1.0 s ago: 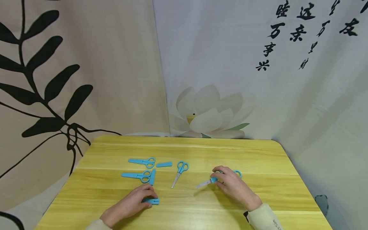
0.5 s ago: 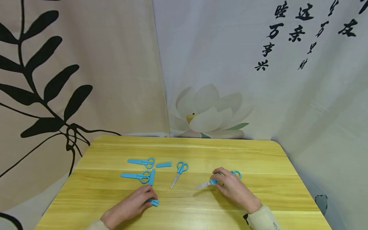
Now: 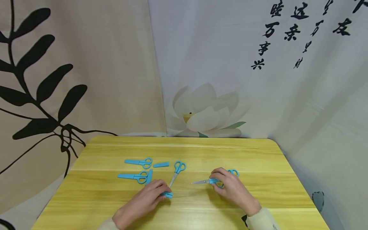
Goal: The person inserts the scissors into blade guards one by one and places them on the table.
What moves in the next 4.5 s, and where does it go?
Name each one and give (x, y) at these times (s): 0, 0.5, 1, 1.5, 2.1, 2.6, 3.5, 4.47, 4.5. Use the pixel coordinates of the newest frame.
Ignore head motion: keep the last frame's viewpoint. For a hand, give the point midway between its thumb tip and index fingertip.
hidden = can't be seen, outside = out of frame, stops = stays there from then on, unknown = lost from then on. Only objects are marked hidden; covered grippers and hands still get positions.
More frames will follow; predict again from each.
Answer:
blue-handled scissors: (209, 181) (207, 183) (205, 184) (204, 184) (201, 183) (201, 182) (199, 181) stops
blue plastic blade guard: (166, 194) (174, 187) (178, 185) (179, 183) (179, 183) (181, 182) stops
left hand: (166, 194) (173, 187) (177, 184) (179, 183) (180, 182) (181, 182) stops
right hand: (208, 182) (207, 183) (204, 186) (204, 185) (201, 184) (199, 182) (197, 182) stops

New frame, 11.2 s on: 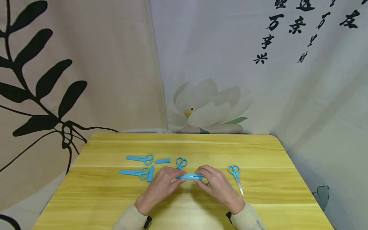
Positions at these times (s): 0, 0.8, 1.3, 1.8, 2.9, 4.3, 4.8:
blue-handled scissors: (195, 177) (195, 179) (193, 181) (176, 186) (131, 190) (138, 191) (138, 191)
blue plastic blade guard: (186, 177) (186, 178) (185, 180) (168, 184) (121, 188) hidden hidden
left hand: (182, 177) (184, 179) (181, 180) (165, 184) (124, 189) (141, 177) (142, 179)
right hand: (192, 178) (190, 179) (187, 180) (195, 172) (210, 171) (175, 174) (173, 174)

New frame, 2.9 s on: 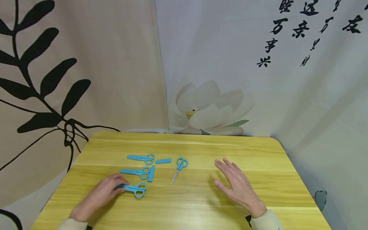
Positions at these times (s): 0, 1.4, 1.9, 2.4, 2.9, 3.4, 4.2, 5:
blue-handled scissors: (133, 189) (141, 190) stops
blue-handled scissors: (178, 170) (178, 170) (178, 170) (186, 170) (186, 170) (190, 171) (195, 175) (203, 177)
blue plastic blade guard: (163, 161) (163, 161) (163, 161) (163, 161) (163, 161) (163, 161) (163, 161) (171, 167)
left hand: (125, 188) (142, 177) (144, 179) (145, 177) (150, 174) (164, 167) (169, 164) (168, 168)
right hand: (211, 172) (176, 175) (174, 174) (183, 172) (184, 170) (186, 171) (193, 176) (200, 177)

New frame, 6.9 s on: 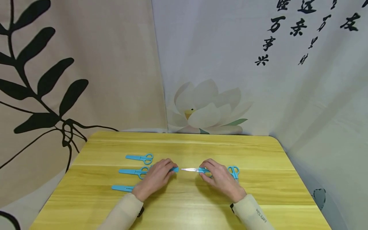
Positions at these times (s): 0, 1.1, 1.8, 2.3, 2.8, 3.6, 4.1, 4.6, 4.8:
blue plastic blade guard: (174, 170) (176, 171) (177, 170) (180, 171) (183, 171) (186, 170) (188, 171) (183, 171) (184, 169)
left hand: (173, 170) (177, 171) (179, 171) (182, 172) stops

